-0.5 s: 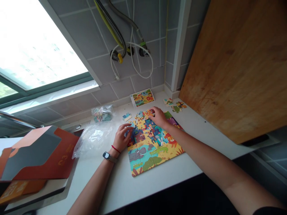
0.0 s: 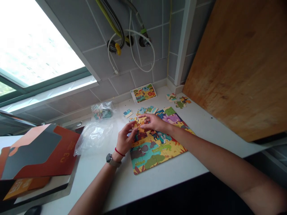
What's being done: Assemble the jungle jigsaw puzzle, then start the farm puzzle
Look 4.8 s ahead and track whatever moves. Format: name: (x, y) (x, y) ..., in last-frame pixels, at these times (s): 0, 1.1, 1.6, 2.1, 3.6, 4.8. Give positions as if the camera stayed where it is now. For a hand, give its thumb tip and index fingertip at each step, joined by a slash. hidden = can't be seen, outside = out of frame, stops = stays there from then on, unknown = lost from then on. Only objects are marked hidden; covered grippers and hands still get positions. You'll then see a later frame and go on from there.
orange and yellow puzzle piece: (140, 122) (142, 129) (142, 130) (142, 130) (141, 134) (141, 134)
yellow and brown puzzle piece: (185, 100) (185, 100) (185, 100) (185, 100) (185, 100) (177, 98)
left hand: (136, 129)/(135, 123) (141, 131)/(143, 130) (142, 136)/(145, 134) (141, 137)/(144, 135) (127, 125)/(131, 126) (131, 128)/(134, 129)
right hand: (140, 128)/(138, 120) (144, 123)/(146, 128) (144, 124)/(147, 128) (145, 131)/(145, 129) (142, 128)/(143, 129) (178, 102)/(175, 98)

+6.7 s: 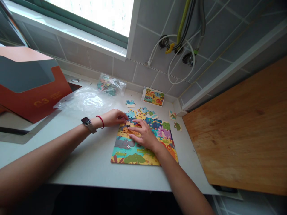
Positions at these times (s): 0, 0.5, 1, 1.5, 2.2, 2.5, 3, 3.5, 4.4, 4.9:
left hand: (126, 122)/(128, 121) (126, 124)/(127, 122) (125, 126)/(127, 122) (126, 126)/(128, 122) (135, 126)/(134, 128) (141, 168)/(147, 155) (138, 164)/(147, 154) (137, 162)/(147, 153) (142, 164)/(148, 153) (141, 155)/(131, 160)
right hand: (130, 135)/(127, 129) (129, 138)/(126, 131) (129, 138)/(126, 132) (135, 131)/(130, 126) (176, 124)/(173, 122) (171, 125)/(167, 124) (169, 127)/(164, 126) (166, 128)/(162, 126) (162, 130)/(159, 128) (166, 127)/(162, 126)

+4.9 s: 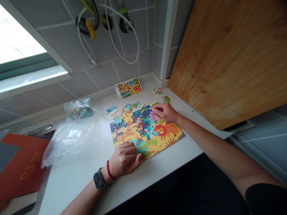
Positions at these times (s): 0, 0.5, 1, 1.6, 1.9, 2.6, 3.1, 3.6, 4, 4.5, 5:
yellow giraffe puzzle piece: (127, 116) (127, 116) (127, 116) (127, 116) (127, 116) (129, 116) (144, 110) (145, 112) stops
green treetop puzzle piece: (167, 99) (167, 99) (167, 99) (167, 99) (167, 99) (167, 99) (167, 99) (166, 100) (168, 102) (167, 103) (166, 105)
left hand: (140, 154)/(134, 165) (132, 150)/(129, 163) (137, 150)/(134, 161) (137, 150)/(134, 161) (137, 150)/(133, 161) (137, 151)/(132, 161) (131, 144)/(130, 153) (118, 128)/(118, 122) (119, 130)/(118, 120) (119, 130)/(118, 120) (119, 130)/(120, 123)
right hand: (152, 110)/(150, 111) (152, 110)/(150, 111) (152, 111)/(150, 113) (151, 111)/(151, 112) (151, 107)/(150, 108) (131, 120)/(129, 111) (144, 112)/(145, 106) (162, 98)/(162, 93) (164, 103)/(162, 97) (155, 109)/(151, 102) (160, 97)/(159, 94)

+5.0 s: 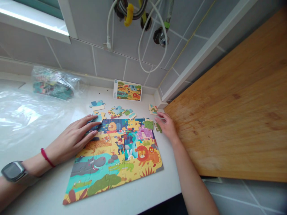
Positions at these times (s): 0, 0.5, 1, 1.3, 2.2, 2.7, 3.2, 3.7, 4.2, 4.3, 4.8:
light blue and yellow puzzle piece: (100, 117) (98, 116) hidden hidden hidden (98, 116) (98, 116) (96, 113) (94, 113) (93, 113) (95, 111)
left hand: (95, 134)/(100, 124) (102, 132)/(107, 125) (115, 126)/(118, 117) (114, 125)/(118, 118) (114, 124)/(117, 118) (95, 107)/(100, 105) (95, 119)/(96, 106) (89, 116)/(93, 109) (93, 117)/(95, 110) (90, 116)/(96, 109) (92, 110)/(97, 107)
right hand: (156, 117)/(156, 113) (136, 128)/(135, 120) (121, 119)/(119, 111) (133, 115)/(134, 108) (155, 115)/(155, 110) (158, 115)/(156, 111) (156, 116)/(155, 111) stops

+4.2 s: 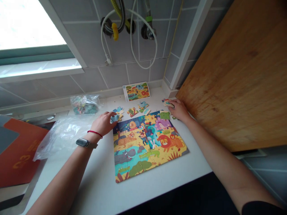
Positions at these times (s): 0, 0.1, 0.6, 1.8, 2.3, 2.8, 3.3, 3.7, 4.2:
light blue and yellow puzzle piece: (116, 118) (115, 118) (116, 116) (158, 122) (158, 125) (157, 125) (157, 125) (157, 124) (155, 122)
left hand: (116, 121)/(116, 116) (114, 122)/(116, 115) (114, 116)/(116, 113) (149, 128)/(151, 124) (143, 134)/(144, 132) (148, 128)/(151, 124) (150, 123)/(150, 115) (147, 118)/(147, 115) (142, 114)/(141, 108)
right hand: (169, 106)/(167, 102) (169, 106)/(167, 102) (169, 107)/(167, 102) (156, 122)/(159, 119) (156, 124)/(159, 122) (156, 123)/(159, 122) (157, 122)/(157, 120) (157, 122)/(158, 120) (156, 119)/(157, 118)

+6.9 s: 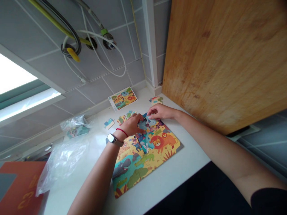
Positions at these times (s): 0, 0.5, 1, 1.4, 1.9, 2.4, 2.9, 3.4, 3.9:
left hand: (144, 132)/(143, 121) (143, 131)/(142, 120) (143, 131)/(142, 121) (143, 125)/(142, 122) (144, 128)/(143, 118) (144, 128)/(141, 116) (144, 128)/(139, 116) (117, 124)/(116, 115) (113, 126)/(110, 117)

